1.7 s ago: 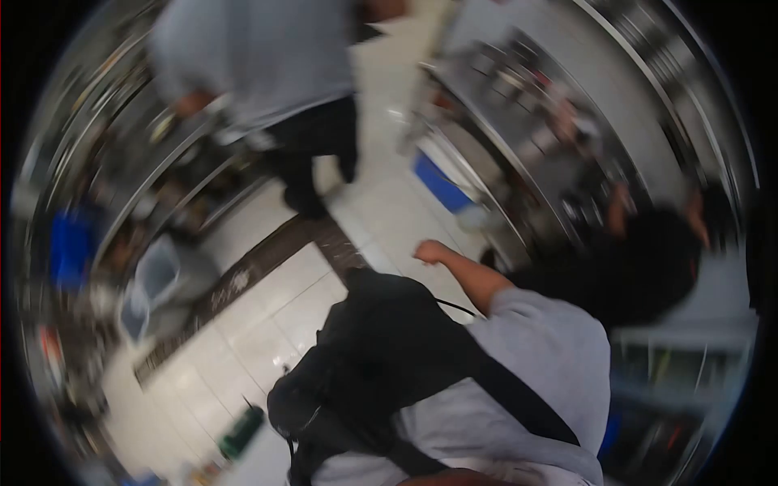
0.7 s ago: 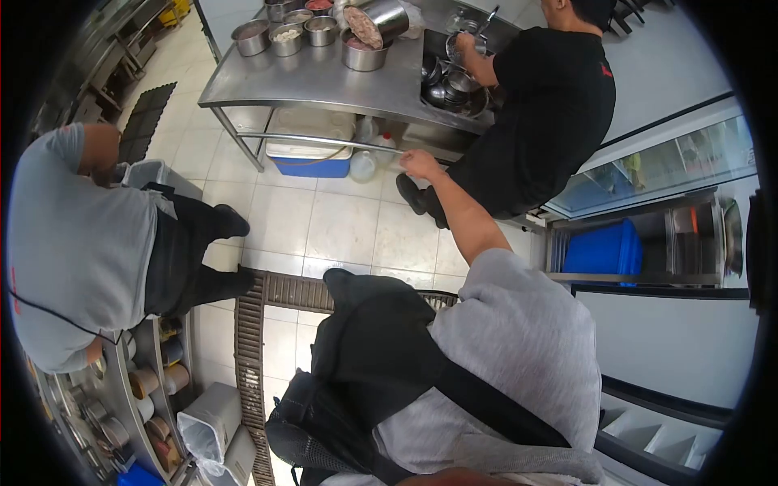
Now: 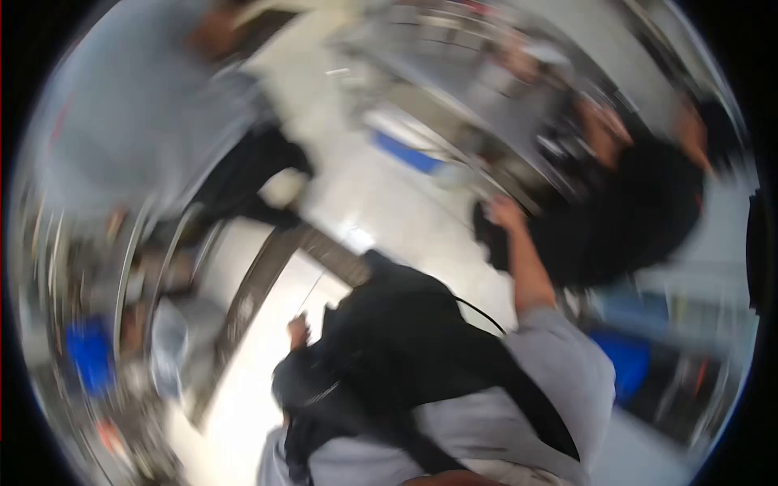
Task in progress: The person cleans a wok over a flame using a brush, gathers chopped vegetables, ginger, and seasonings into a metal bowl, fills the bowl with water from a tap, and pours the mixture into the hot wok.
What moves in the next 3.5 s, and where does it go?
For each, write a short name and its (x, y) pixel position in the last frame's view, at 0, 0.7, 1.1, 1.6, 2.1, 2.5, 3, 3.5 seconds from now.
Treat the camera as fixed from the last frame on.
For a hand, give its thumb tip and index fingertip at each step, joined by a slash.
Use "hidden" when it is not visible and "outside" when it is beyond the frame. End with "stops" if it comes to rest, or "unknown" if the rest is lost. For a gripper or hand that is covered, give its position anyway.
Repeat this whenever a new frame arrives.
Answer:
left hand: (305, 313)/(306, 313) (328, 362)/(333, 368) (336, 369)/(343, 373) (302, 354)/(309, 361) (309, 354)/(313, 359) (313, 360)/(317, 366) (309, 354)/(314, 359) (305, 349)/(310, 355)
right hand: (486, 205)/(486, 201) (390, 225)/(392, 226) (370, 219)/(368, 216) (391, 222)/(396, 224) (389, 226)/(396, 228) (389, 230)/(397, 231) (396, 233)/(404, 234) (409, 233)/(418, 234)

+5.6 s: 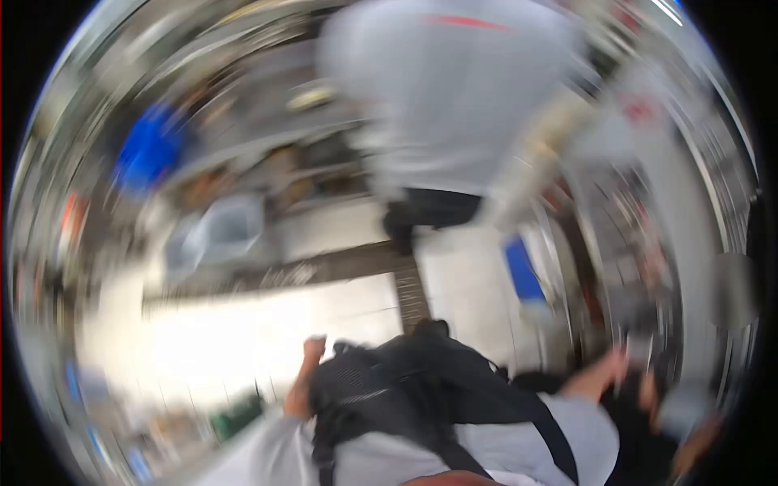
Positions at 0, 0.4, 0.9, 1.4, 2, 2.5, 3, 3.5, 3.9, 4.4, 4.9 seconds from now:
steel mixing bowl: hidden hidden (194, 274) (138, 254) (128, 236) (124, 175) (142, 139) (119, 114) (109, 122) (107, 127) (88, 135)
left hand: (329, 335)/(324, 338) (216, 335)/(220, 342) (166, 399)/(171, 404) (130, 356)/(135, 361) (113, 308)/(115, 313) (110, 243)/(113, 250) (103, 151)/(105, 151) (105, 140)/(105, 142) (104, 142)/(104, 144) (80, 143)/(80, 144) (73, 166)/(73, 167)
right hand: (619, 342)/(616, 342) (437, 302)/(442, 301) (182, 268)/(193, 261) (129, 259)/(133, 247) (123, 230)/(126, 228) (119, 173)/(125, 167) (141, 133)/(144, 133) (120, 112)/(121, 111) (109, 119)/(110, 117) (106, 125)/(107, 123) (87, 133)/(88, 132)

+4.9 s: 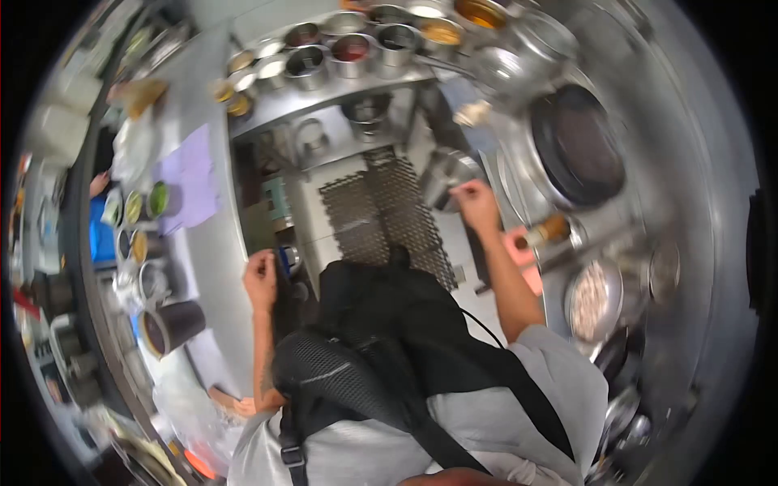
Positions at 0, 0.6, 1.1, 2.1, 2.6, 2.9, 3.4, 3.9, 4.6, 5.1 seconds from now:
steel mixing bowl: (449, 179) (491, 58) stops
steel bowl of pale green vegetable chunks: (134, 208) (134, 208) (134, 208) (135, 209) (127, 162) (219, 115) (379, 73) (381, 67) stops
steel bowl of thin green stalks: (163, 199) (163, 199) (163, 199) (163, 199) (163, 199) (162, 203) (235, 126) (329, 77) (336, 84) (337, 78)
left hand: (269, 252)/(270, 250) (231, 155)/(229, 154) (171, 199)/(172, 206) (143, 245)/(150, 242) (146, 239)/(152, 241) (161, 217)/(163, 218) (224, 146)/(226, 142) (316, 84)/(315, 91) (327, 91)/(329, 96) (237, 138)/(239, 143)
right hand: (455, 188)/(462, 189) (497, 62)/(502, 62) outside (139, 196)/(143, 189) (134, 150)/(141, 150) (229, 97)/(239, 93) (396, 75)/(402, 80) (393, 70)/(397, 76) (391, 68)/(398, 72) (347, 114)/(350, 113)

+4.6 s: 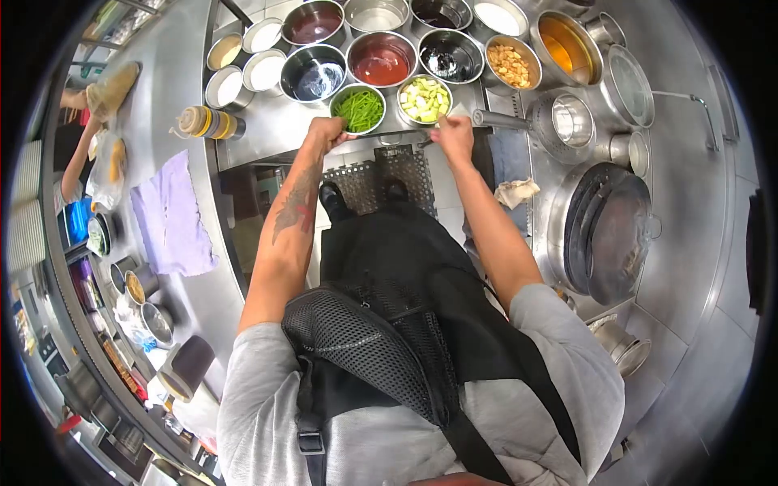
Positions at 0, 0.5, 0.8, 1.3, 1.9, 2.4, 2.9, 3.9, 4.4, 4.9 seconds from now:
steel mixing bowl: (570, 120) (570, 120) (570, 120) (570, 120) (570, 120) (570, 120) (570, 120) (305, 267) (235, 386) (211, 367)
steel bowl of shredded ginger: (140, 286) (140, 286) (140, 286) (139, 281) (197, 337) (183, 320) stops
left hand: (344, 117)/(346, 124) (225, 204)/(228, 206) (147, 284)/(149, 282) (142, 294)/(144, 293) (206, 347)/(205, 343) (287, 214)/(292, 220) (477, 242)/(486, 231) (262, 346)/(248, 312) (241, 397)/(229, 388) (220, 380)/(219, 369)
right hand: (439, 110)/(447, 116) (369, 179)/(373, 175) (324, 181)/(329, 178) (266, 234)/(271, 225) (273, 247)/(275, 237) (403, 252)/(408, 245) (473, 332)/(474, 332) (362, 285)/(348, 278) (176, 333)/(173, 330) (166, 342)/(161, 339)

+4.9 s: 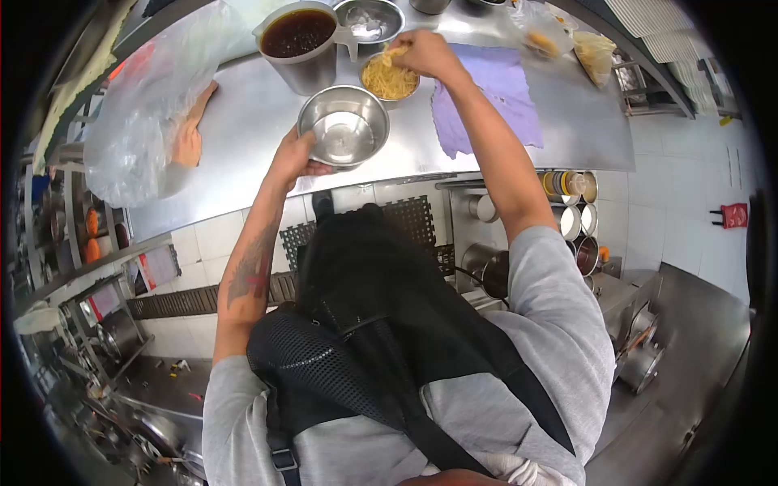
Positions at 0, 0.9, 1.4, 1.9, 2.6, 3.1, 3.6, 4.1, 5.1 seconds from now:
steel mixing bowl: (343, 126) (149, 298) (90, 299) (84, 286) (46, 192) (37, 168) hidden hidden hidden
left hand: (312, 132)/(315, 123) (145, 307)/(146, 294) (91, 314)/(97, 306) (85, 301)/(91, 292) (44, 207)/(52, 198) (32, 188)/(41, 180) unknown
right hand: (396, 62)/(394, 50) (137, 300)/(134, 300) (49, 284)/(47, 276) (38, 227)/(38, 220) unknown

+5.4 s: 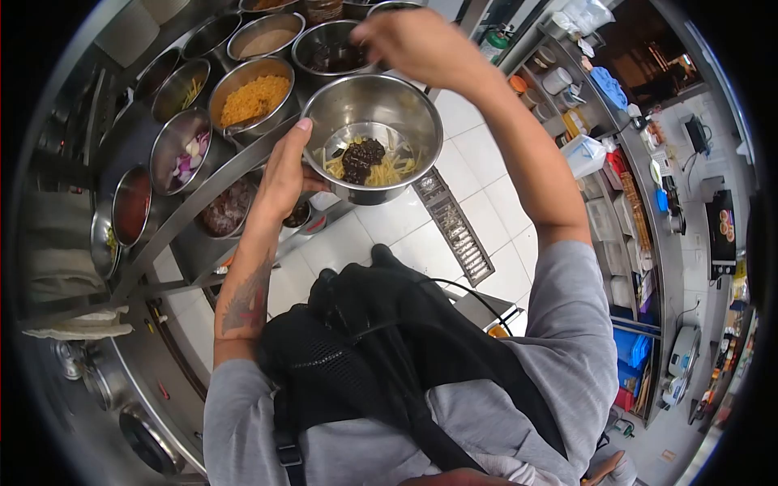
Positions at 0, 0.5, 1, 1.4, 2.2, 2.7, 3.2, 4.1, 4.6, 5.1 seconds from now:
steel mixing bowl: (371, 137) (383, 148) (380, 160) (383, 165) (396, 138) (414, 130) (389, 137) (394, 133) (414, 136) (393, 139)
metal sauce spoon: (349, 55) (365, 60) stops
metal bean spoon: hidden hidden (445, 26) (423, 38) (435, 38) (443, 38) (432, 2) (456, 29) (419, 84) (421, 27)
left hand: (300, 117)/(328, 127) (315, 126)/(338, 132) (314, 136)/(337, 135) (317, 138)/(344, 138) (340, 112)/(360, 125) (355, 103)/(376, 114) (329, 111)/(354, 120) (334, 105)/(357, 121) (358, 108)/(376, 119) (333, 112)/(357, 125)
right hand: (387, 22)/(382, 25) (445, 12)/(440, 9) (467, 23)/(460, 19) (443, 27)/(433, 36) (480, 46)/(467, 51) (487, 43)/(476, 48) (461, 4)/(460, 4) (484, 36)/(466, 34) (483, 86)/(467, 85) (446, 18)/(432, 22)

